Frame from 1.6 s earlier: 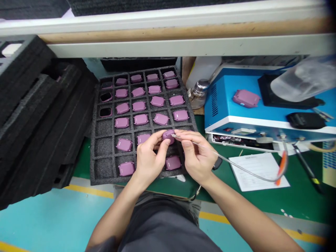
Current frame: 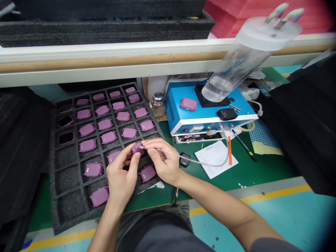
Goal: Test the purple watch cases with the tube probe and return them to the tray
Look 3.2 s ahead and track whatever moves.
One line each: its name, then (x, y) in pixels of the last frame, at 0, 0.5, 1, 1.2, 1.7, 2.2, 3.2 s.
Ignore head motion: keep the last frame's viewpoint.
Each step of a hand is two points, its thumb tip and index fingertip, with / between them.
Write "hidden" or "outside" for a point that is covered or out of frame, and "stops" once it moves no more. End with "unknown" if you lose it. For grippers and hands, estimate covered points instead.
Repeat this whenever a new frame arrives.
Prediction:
purple watch case: (138, 148) (138, 148) (138, 148) (138, 148) (81, 211) (71, 210) (71, 210)
purple watch case: (66, 138) (66, 138) (66, 138) (66, 138) (66, 138) (70, 142) (137, 154)
metal-tipped probe with clear tube: (153, 149) (153, 149) (153, 149) (153, 149) (154, 159) (152, 159) (152, 156)
left hand: (139, 153)/(136, 144) (139, 153)/(137, 144) (139, 153)/(137, 144) (140, 152)/(137, 143) (69, 218)/(82, 206) (74, 148)/(78, 136) (137, 157)/(138, 149)
right hand: (150, 149)/(144, 150) (150, 149)/(145, 150) (149, 150)/(144, 150) (149, 149)/(144, 150) (152, 159)/(149, 158) (151, 158)/(149, 158) (150, 156)/(145, 157)

